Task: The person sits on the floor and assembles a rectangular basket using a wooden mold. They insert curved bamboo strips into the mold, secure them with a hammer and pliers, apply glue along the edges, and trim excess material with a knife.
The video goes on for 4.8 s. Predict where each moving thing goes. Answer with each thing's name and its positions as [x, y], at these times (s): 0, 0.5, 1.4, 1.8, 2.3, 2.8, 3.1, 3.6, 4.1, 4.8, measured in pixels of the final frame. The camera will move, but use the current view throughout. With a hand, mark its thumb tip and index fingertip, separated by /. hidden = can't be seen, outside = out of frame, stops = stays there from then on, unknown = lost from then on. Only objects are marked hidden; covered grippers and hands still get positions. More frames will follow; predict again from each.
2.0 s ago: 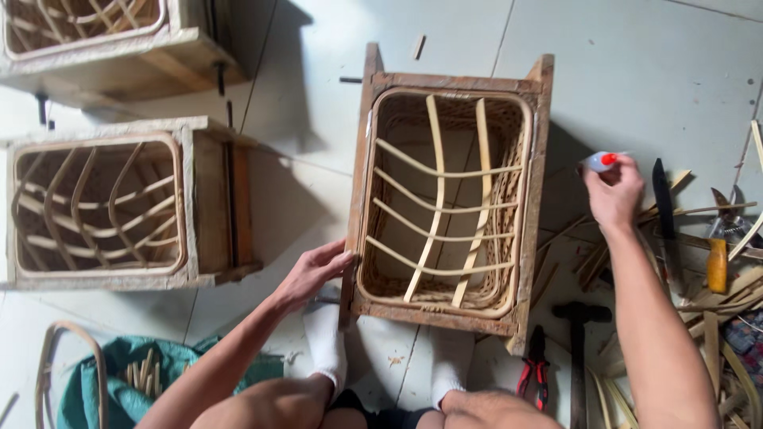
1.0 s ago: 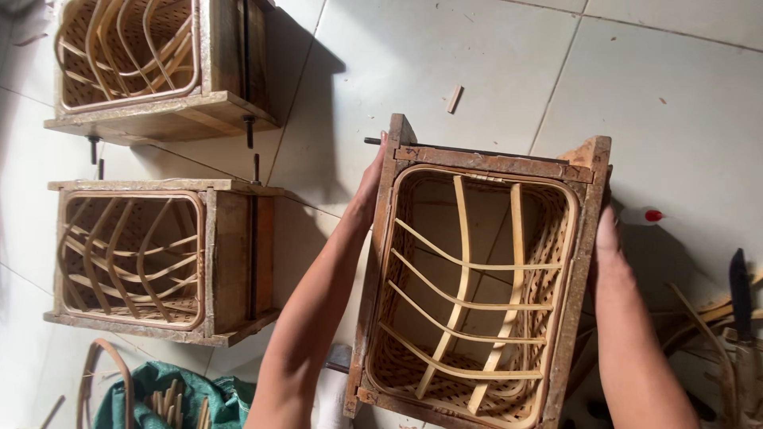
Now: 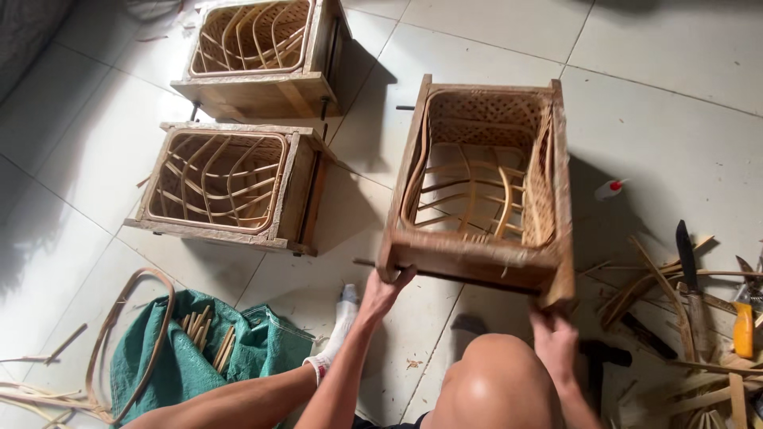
wooden mold with woven basket: [483, 191] [444, 188] [439, 172] [446, 174] [445, 184] [444, 185] [448, 187] [447, 187] [450, 193] [453, 190]
knife with wooden handle: [693, 290] [693, 290] [630, 304] [633, 324] [580, 352] [555, 286] [556, 318] [594, 307] [572, 341] [607, 347]
left hand: [412, 271]/[407, 263] [394, 313]/[376, 315] [470, 275]/[458, 236] [472, 275]/[465, 236] [467, 273]/[479, 250] [466, 272]/[480, 246] [470, 273]/[481, 251] [469, 275]/[479, 256] [472, 287]/[482, 258] [465, 283]/[468, 267]
right hand: [533, 306]/[537, 312] [510, 324]/[520, 314] [607, 327]/[622, 335] [610, 317]/[631, 323] [537, 339]/[551, 293] [514, 274]/[509, 259] [526, 309]/[519, 274] [560, 307]/[559, 281] [524, 298]/[530, 302] [536, 294]/[541, 287]

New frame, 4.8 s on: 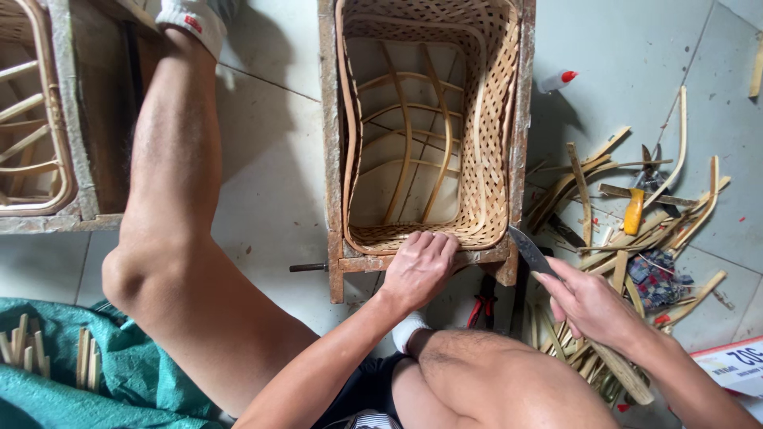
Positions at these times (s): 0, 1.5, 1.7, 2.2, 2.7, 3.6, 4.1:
knife with wooden handle: [575, 307] [479, 311] [476, 294] [438, 327] [460, 184] [325, 76] [511, 53]
left hand: [444, 258]/[448, 240] [353, 233]/[322, 194] [359, 234]/[322, 193] [364, 235]/[325, 192] [366, 247]/[310, 201] [349, 229]/[309, 200] [361, 120]/[283, 89]
right hand: [534, 276]/[529, 261] [388, 288]/[390, 266] [389, 274]/[393, 256] [409, 305]/[393, 267] [429, 203]/[386, 183] [339, 141]/[346, 133] [491, 59]/[493, 53]

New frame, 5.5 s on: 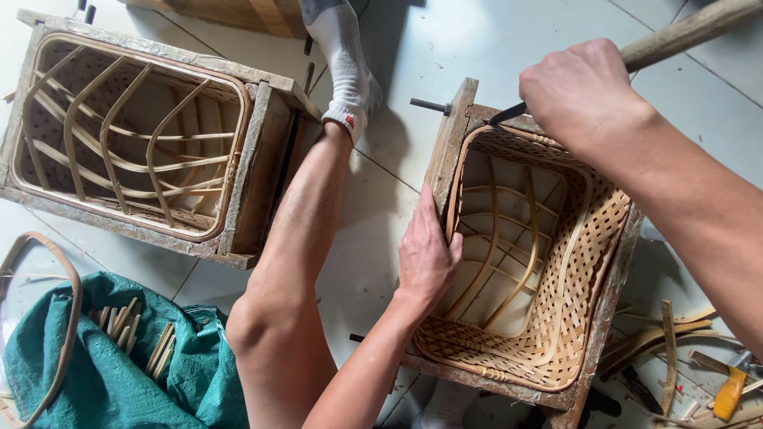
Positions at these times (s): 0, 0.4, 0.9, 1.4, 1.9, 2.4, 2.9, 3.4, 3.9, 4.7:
wooden mold with woven basket: [525, 253] [530, 252] [536, 249] [521, 264] [502, 263] [505, 260] [504, 241] [492, 251] [496, 247] [498, 240]
knife with wooden handle: [620, 62] [578, 77] [579, 60] [756, 219] [752, 169] [729, 169] [673, 340] [671, 299] [674, 295] [638, 374]
left hand: [456, 235]/[420, 181] [456, 232]/[422, 179] [457, 234]/[425, 180] [497, 217]/[468, 157] [584, 181]/[557, 141] [586, 174]/[564, 139] [598, 247]/[558, 202] [595, 307]/[558, 248] [597, 308]/[555, 246] [571, 304]/[551, 272]
right hand: [549, 98]/[562, 107] [522, 111]/[532, 110] [555, 77]/[563, 76] [694, 193]/[696, 192] [667, 177]/[666, 172] [678, 169]/[689, 174] [657, 285]/[642, 282] [635, 242]/[632, 261] [636, 242]/[625, 253] [600, 307]/[593, 317]

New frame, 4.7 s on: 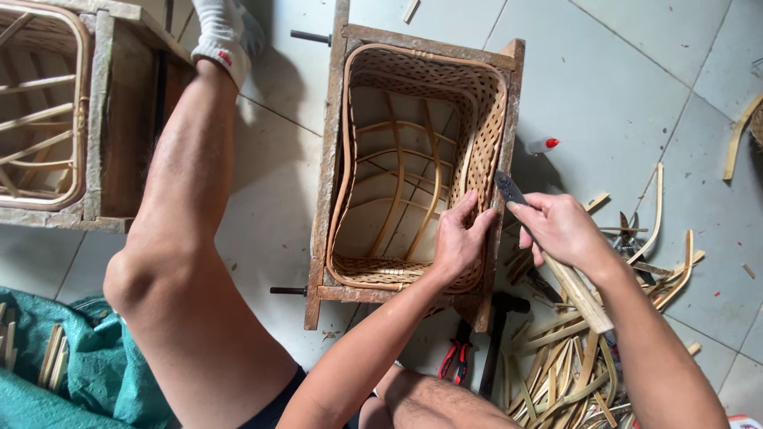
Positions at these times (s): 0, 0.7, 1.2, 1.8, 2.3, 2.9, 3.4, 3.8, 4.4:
wooden mold with woven basket: [415, 169] [415, 170] [422, 182] [422, 182] [432, 174] [436, 170] [431, 169] [439, 186] [440, 172]
knife with wooden handle: [553, 256] [557, 282] [531, 376] [558, 360] [512, 364] [512, 342] [540, 325] [443, 360] [445, 394]
left hand: [491, 213]/[471, 190] [495, 233]/[482, 191] [461, 266]/[450, 214] [417, 311]/[415, 271] [341, 265]/[320, 233] [343, 270]/[322, 237] [349, 283]/[328, 244] [354, 277]/[334, 243] [369, 276]/[338, 238]
right hand: [512, 205]/[510, 219] [533, 252]/[529, 255] [506, 327]/[501, 334] [542, 345]/[545, 327] [491, 360]/[505, 330] [487, 321]/[505, 295] [520, 319]/[538, 284] [414, 360]/[401, 316] [385, 351]/[385, 308]

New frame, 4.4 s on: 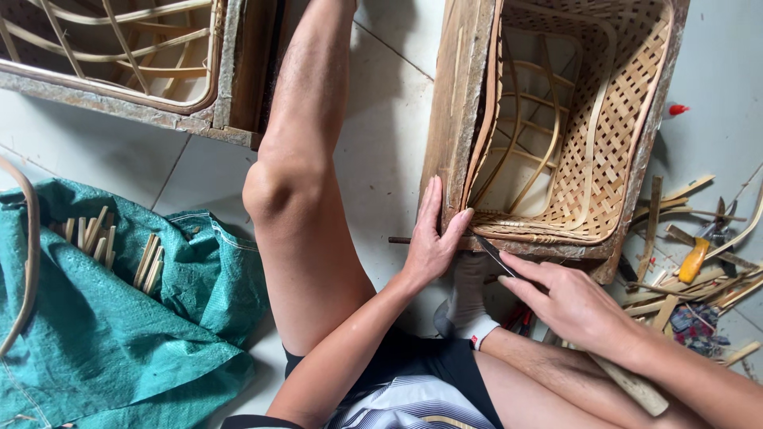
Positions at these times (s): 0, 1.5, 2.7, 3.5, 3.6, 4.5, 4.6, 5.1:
wooden mold with woven basket: [554, 125] [550, 100] [571, 70] [564, 65] [568, 64] [551, 65] [552, 64] [555, 58]
knife with wooden handle: [566, 324] [564, 52] [582, 246] [557, 270] [544, 278] [565, 58] [558, 58] [568, 93]
left hand: [467, 216]/[435, 177] [455, 181]/[420, 171] [488, 153]/[434, 102] [487, 141]/[445, 90] [487, 140]/[446, 90] [474, 157]/[424, 144] [473, 157]/[425, 145] [472, 165]/[432, 144]
right hand: [501, 280]/[496, 243] [516, 106]/[500, 95] [549, 248]/[521, 205] [500, 234]/[497, 200] [491, 239]/[493, 200] [523, 121]/[483, 108] [510, 126]/[472, 108] [503, 142]/[500, 123]

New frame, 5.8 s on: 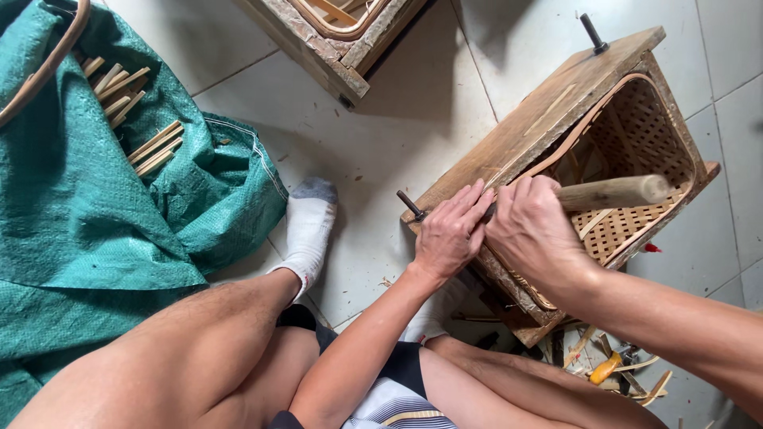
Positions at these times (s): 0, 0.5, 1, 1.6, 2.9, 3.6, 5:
wooden mold with woven basket: [572, 185] [564, 194] [565, 193] [575, 206] [562, 233] [551, 224] [532, 232]
knife with wooden handle: [572, 199] [578, 142] [622, 171] [557, 119] hidden hidden hidden
left hand: [483, 222]/[489, 193] [485, 221]/[464, 180] [486, 217]/[454, 178] [469, 227]/[449, 185] [476, 295]/[472, 276] [449, 286]/[466, 269] [496, 180]/[496, 152]
right hand: [518, 219]/[540, 212] [521, 191]/[550, 200] [564, 196]/[568, 177] [529, 144]/[561, 159] [487, 311]/[497, 290] [576, 304]/[592, 306] [584, 239]/[643, 262]

